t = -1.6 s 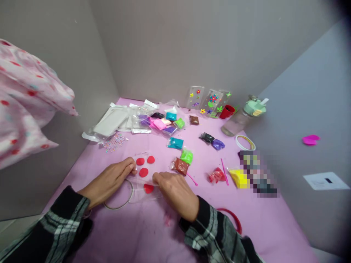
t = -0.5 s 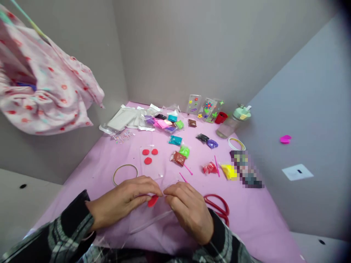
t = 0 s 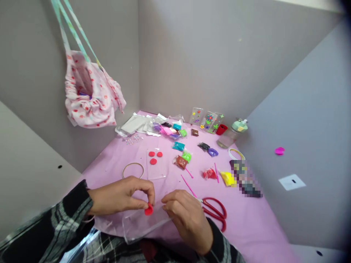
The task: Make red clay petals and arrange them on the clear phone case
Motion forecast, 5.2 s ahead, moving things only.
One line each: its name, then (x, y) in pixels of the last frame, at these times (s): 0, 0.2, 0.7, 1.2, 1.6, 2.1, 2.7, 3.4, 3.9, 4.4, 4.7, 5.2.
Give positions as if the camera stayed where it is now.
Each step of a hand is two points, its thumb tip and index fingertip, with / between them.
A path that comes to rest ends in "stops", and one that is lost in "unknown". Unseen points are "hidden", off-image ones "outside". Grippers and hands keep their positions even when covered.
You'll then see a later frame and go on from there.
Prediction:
empty clear phone case: (145, 221) (151, 205) (160, 201) (159, 194) (159, 194) (159, 194) (159, 194) (159, 194) (158, 193) (158, 200) (110, 175) (111, 158)
red clay petal: (149, 210) (148, 202) (145, 175) (159, 180) (156, 183) (155, 184) (154, 183) (161, 168) (160, 161) stops
bag of red clay: (209, 174) (209, 174) (209, 174) (209, 174) (209, 174) (209, 174) (209, 174) (209, 174) (209, 174) (209, 174) (209, 174) (187, 183)
left hand: (151, 208)/(154, 211) (150, 201)/(148, 200) (146, 174)/(143, 174) (157, 180)/(156, 178) (155, 191)/(158, 182) (153, 176)/(154, 184) (155, 178)/(153, 183) (149, 179)/(150, 177) (153, 197)/(156, 180) (147, 184)/(152, 186) (103, 160)/(105, 157) (146, 185)/(150, 185)
right hand: (168, 206)/(163, 212) (166, 209)/(163, 212) (170, 202)/(162, 194) (156, 180)/(154, 183) (155, 183)/(154, 186) (155, 183)/(153, 186) (154, 183)/(154, 182) (162, 166)/(162, 167) (159, 157)/(162, 157) (176, 163)/(174, 161) (218, 173)/(210, 164) (190, 183)/(186, 181)

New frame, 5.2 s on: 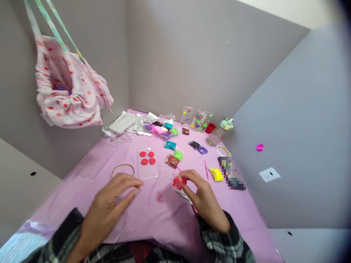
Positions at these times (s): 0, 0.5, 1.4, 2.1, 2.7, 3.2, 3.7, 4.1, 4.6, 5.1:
bag of red clay: (179, 182) (163, 196) (160, 203) (160, 208) (159, 207) (198, 177) (201, 180) stops
left hand: (137, 188)/(141, 187) (154, 196)/(163, 192) (151, 197)/(158, 197) (147, 201)/(148, 206) (146, 198)/(147, 203) (146, 189)/(151, 191) (171, 193)/(172, 181) (169, 187)/(174, 173) (172, 187)/(170, 167) (156, 175)/(170, 164)
right hand: (182, 182)/(178, 180) (166, 197)/(158, 194) (159, 196)/(157, 199) (159, 200)/(158, 199) (159, 198)/(156, 204) (203, 174)/(198, 171) (119, 215)/(126, 177) (104, 230)/(118, 172) (96, 253)/(104, 187) (106, 230)/(119, 174)

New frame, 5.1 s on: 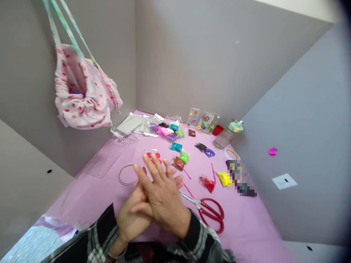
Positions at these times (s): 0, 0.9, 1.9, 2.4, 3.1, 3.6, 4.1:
left hand: (164, 177)/(178, 166) (142, 170)/(159, 168) unknown
right hand: (115, 229)/(127, 174) (156, 198)/(155, 182) (97, 241)/(107, 188) (92, 251)/(96, 196) (146, 194)/(153, 166) (141, 190)/(148, 167) (142, 179)/(144, 165)

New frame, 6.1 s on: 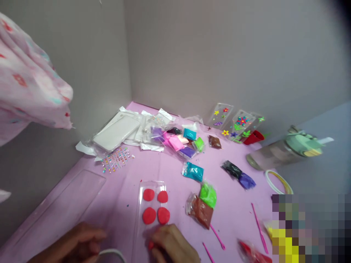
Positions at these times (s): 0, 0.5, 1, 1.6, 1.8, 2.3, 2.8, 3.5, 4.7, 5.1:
empty clear phone case: (60, 212) hidden hidden (138, 247) outside outside outside outside outside outside
red clay petal: hidden hidden (150, 246) (146, 255) stops

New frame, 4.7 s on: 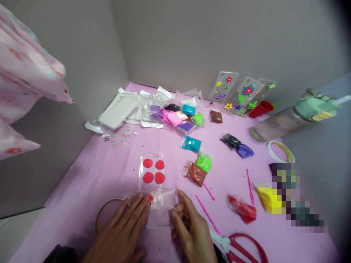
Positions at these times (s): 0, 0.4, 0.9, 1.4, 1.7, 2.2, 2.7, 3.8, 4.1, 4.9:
empty clear phone case: (150, 208) (150, 209) (150, 210) (140, 201) (125, 181) (138, 185) (136, 182) (138, 187) (149, 194) (149, 195)
red clay petal: (150, 199) (150, 199) (150, 199) (146, 200) (137, 194) (147, 204) (149, 199) (147, 198) (145, 207) (148, 202)
left hand: (139, 233)/(152, 205) (141, 229)/(152, 207) (149, 230)/(154, 225) (137, 207)/(139, 212) (115, 190)/(119, 194) (124, 205)/(126, 212) (122, 201)/(125, 207) (144, 212)/(146, 212) (148, 217)/(142, 211) (141, 211)/(145, 209)
right hand: (172, 208)/(173, 192) (171, 209)/(173, 192) (180, 205)/(172, 193) (169, 223)/(155, 209) (165, 217)/(157, 210) (132, 220)/(148, 214) (141, 205)/(151, 210) (148, 212)/(146, 210) (143, 219)/(138, 217) (146, 213)/(143, 217)

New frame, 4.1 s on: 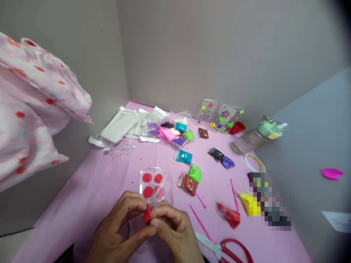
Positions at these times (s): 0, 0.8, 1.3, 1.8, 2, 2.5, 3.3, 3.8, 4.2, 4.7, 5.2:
empty clear phone case: (154, 200) (153, 201) (154, 206) (151, 200) (153, 203) (152, 202) (157, 208) (161, 208) (162, 205) (160, 203) (158, 201)
red clay petal: (148, 215) (150, 210) (149, 212) (148, 209) (149, 210) (148, 208) (150, 212) (148, 213) (148, 210) (146, 210) (146, 208)
left hand: (153, 221)/(148, 216) (146, 217)/(149, 215) (142, 213)/(145, 216) (145, 210)/(146, 215) (145, 209)/(147, 215) (146, 211)/(145, 213) (149, 214)/(151, 208) (149, 221)/(151, 213) (145, 214)/(152, 212) (145, 214)/(149, 210) (142, 212)/(148, 212)
right hand: (151, 220)/(144, 222) (152, 217)/(148, 222) (150, 219)/(146, 225) (149, 219)/(146, 225) (149, 219)/(146, 224) (149, 219)/(146, 224) (157, 216)/(152, 218) (156, 211)/(146, 222) (154, 215)/(140, 217) (154, 217)/(141, 214) (155, 220)/(141, 214)

